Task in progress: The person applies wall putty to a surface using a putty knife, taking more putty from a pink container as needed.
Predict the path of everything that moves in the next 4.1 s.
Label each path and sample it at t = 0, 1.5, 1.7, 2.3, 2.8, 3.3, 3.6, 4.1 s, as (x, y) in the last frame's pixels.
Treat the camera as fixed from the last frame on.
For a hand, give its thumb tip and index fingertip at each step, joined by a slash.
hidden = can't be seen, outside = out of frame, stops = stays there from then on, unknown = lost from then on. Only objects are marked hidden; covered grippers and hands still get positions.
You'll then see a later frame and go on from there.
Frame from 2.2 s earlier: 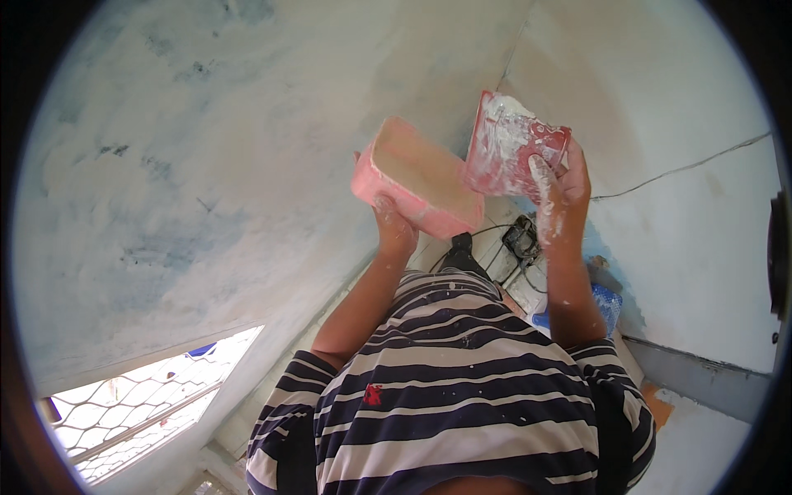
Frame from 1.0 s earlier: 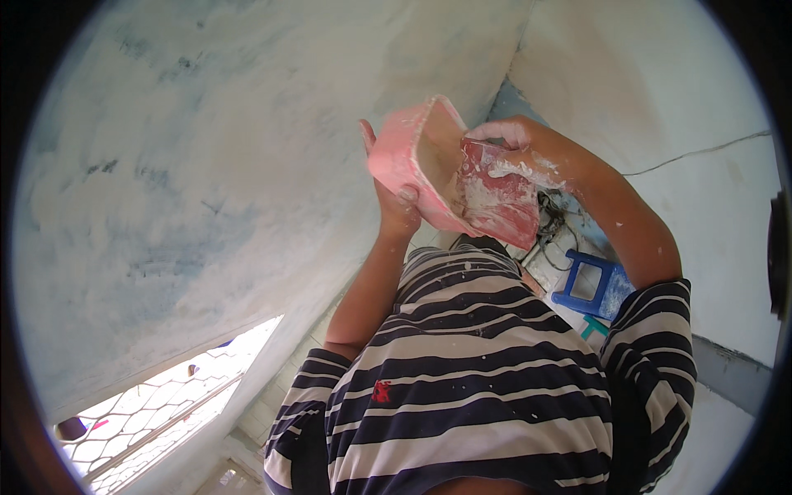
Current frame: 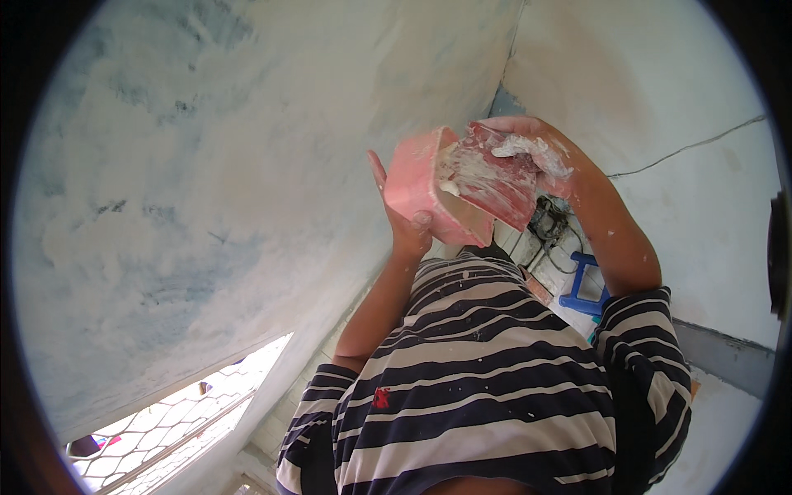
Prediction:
pink plastic container: (431, 186) (408, 203) (409, 203) (414, 195) (417, 190) (412, 182) (409, 185) (418, 187)
red putty knife: (490, 174) (423, 199) (426, 193) (435, 175) (432, 177) (419, 179) stops
left hand: (427, 218)/(375, 159) (347, 202)/(373, 154) (346, 196)/(377, 151) (356, 179)/(374, 144) (357, 172)/(379, 138) (349, 173)/(369, 132) (341, 171)/(367, 130) (351, 168)/(378, 131)
right hand: (496, 140)/(474, 131) (437, 210)/(425, 183) (435, 201)/(427, 166) (438, 188)/(436, 156) (438, 185)/(435, 161) (434, 186)/(424, 169) (431, 183)/(422, 169) (435, 188)/(431, 173)

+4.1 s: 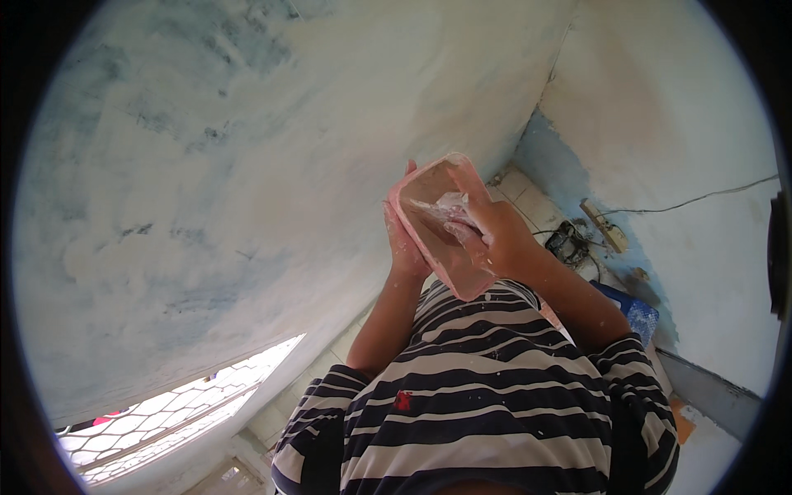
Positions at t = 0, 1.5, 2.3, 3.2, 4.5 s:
pink plastic container: (443, 225) (432, 216) (440, 224) (532, 197) (509, 229)
red putty knife: (448, 218) (443, 222) (442, 204) (549, 185) (566, 206)
left hand: (380, 201)/(410, 162) (376, 197)/(406, 172) (373, 201)/(403, 169) (478, 176)/(499, 139) (460, 231)/(456, 195)
right hand: (459, 230)/(457, 215) (451, 235)/(447, 211) (453, 223)/(454, 194) (564, 201)/(557, 183) (575, 205)/(562, 175)

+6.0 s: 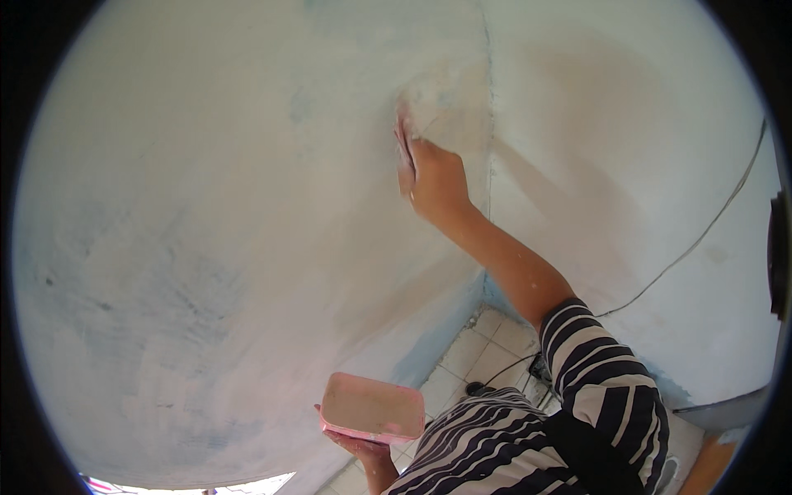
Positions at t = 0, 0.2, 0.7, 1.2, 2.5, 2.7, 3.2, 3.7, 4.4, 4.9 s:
pink plastic container: (372, 408) (372, 409) (371, 405) (383, 399) (403, 392) (404, 393) (413, 387) (413, 388) (419, 382) (422, 382)
red putty knife: (405, 139) (477, 116) (446, 142) (411, 136) (425, 128) (482, 149) (525, 70) (456, 57) (512, 48) (441, 73)
left hand: (326, 427)/(323, 399) (328, 429)/(325, 404) (329, 427)/(335, 400) (337, 424)/(343, 393) (348, 420)/(354, 384) (348, 425)/(350, 388) (358, 421)/(361, 383) (356, 421)/(359, 381) (363, 422)/(364, 381) (367, 421)/(367, 376)
right hand: (407, 155)/(404, 133) (461, 124)/(463, 99) (429, 168)/(425, 148) (418, 172)/(415, 149) (439, 173)/(435, 139) (467, 166)/(466, 131) (511, 101)/(519, 88) (466, 98)/(467, 78) (477, 87)/(479, 80) (473, 100)/(474, 83)

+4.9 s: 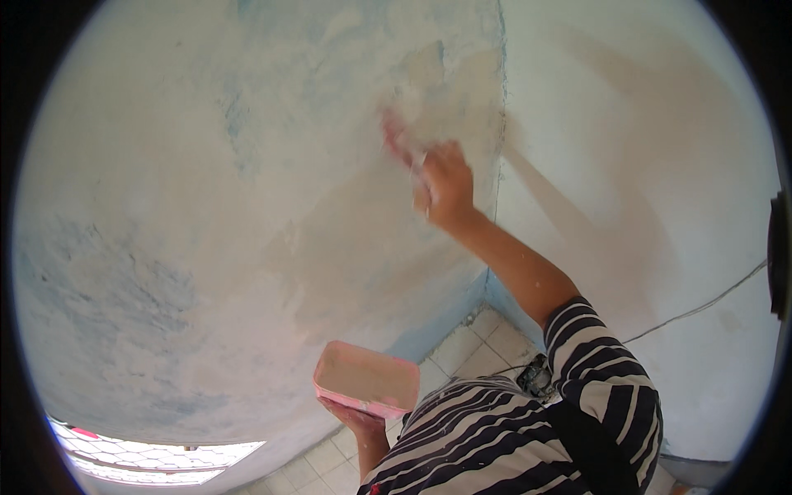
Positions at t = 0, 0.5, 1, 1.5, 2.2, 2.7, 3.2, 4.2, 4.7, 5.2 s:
red putty knife: (398, 139) (424, 167) (490, 86) (508, 96) (460, 167) (512, 90) (467, 99) (408, 188) (444, 191) (451, 211)
right hand: (430, 163)/(429, 149) (426, 174)/(419, 164) (489, 109)/(483, 105) (492, 120)/(492, 103) (454, 171)/(452, 168) (508, 116)/(503, 118) (467, 127)/(467, 124) (437, 181)/(432, 173) (437, 197)/(438, 197) (471, 229)/(471, 199)

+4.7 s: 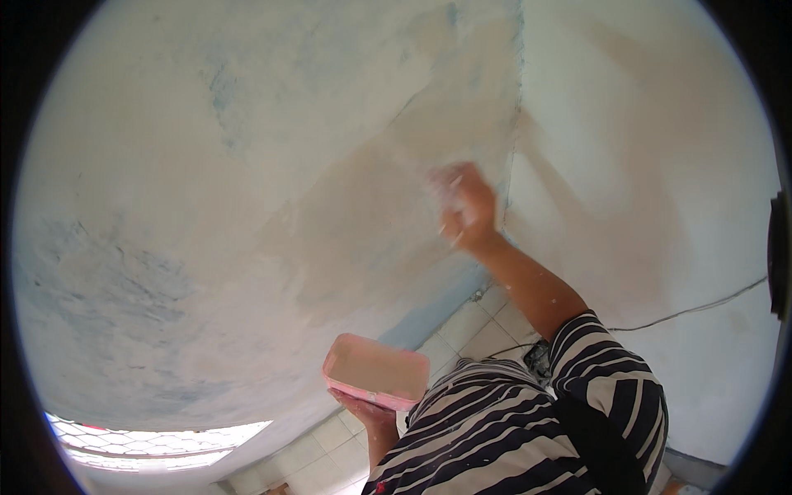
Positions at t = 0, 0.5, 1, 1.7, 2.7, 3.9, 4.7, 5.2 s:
pink plastic container: (376, 371) (373, 363) (338, 385) (282, 434) (297, 441) (310, 436) stops
red putty knife: (445, 188) (454, 207) (410, 351) (334, 438) (301, 429) (319, 426) stops
left hand: (328, 390)/(339, 360) (327, 382)/(330, 350) (288, 410)/(292, 367) (257, 451)/(261, 414) (257, 446)/(279, 403) (270, 439)/(297, 401) (266, 435)/(291, 401) (267, 430)/(297, 397)
right hand: (439, 193)/(440, 195) (474, 225)/(473, 193) (430, 359)/(425, 335) (333, 434)/(331, 406) (310, 434)/(294, 419) (322, 430)/(316, 413) (328, 432)/(318, 414) (329, 429)/(308, 409)

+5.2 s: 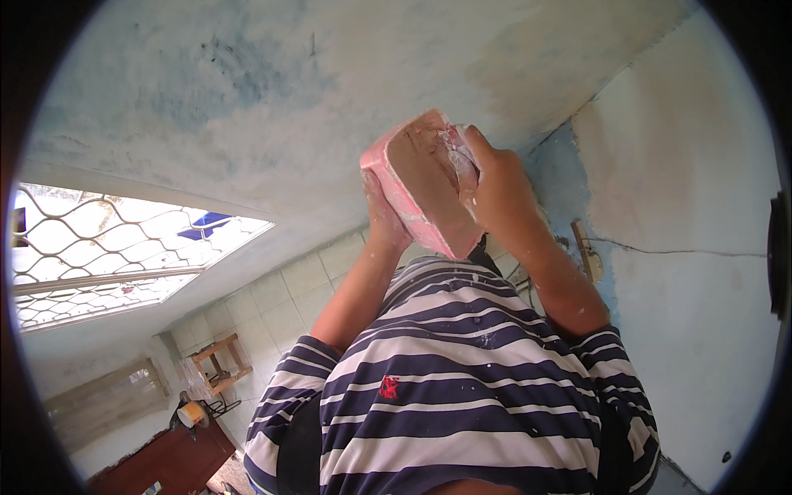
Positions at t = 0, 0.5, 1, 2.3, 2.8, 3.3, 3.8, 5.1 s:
pink plastic container: (421, 184) (414, 184) (424, 188) (398, 180) (398, 182) (397, 187) (413, 190) (467, 147)
red putty knife: (457, 160) (463, 157) (456, 157) (439, 182) (422, 201) (413, 204) (431, 183) (641, 34)
left hand: (356, 169)/(403, 140) (347, 167)/(386, 135) (363, 165)/(407, 140) (332, 178)/(374, 138) (336, 178)/(374, 145) (345, 176)/(375, 152) (357, 164)/(397, 146) (411, 119)/(442, 103)
right hand: (464, 175)/(462, 134) (479, 156)/(475, 123) (460, 171)/(460, 133) (443, 189)/(440, 161) (422, 204)/(417, 180) (421, 210)/(416, 183) (443, 181)/(442, 154) (652, 51)/(651, 40)

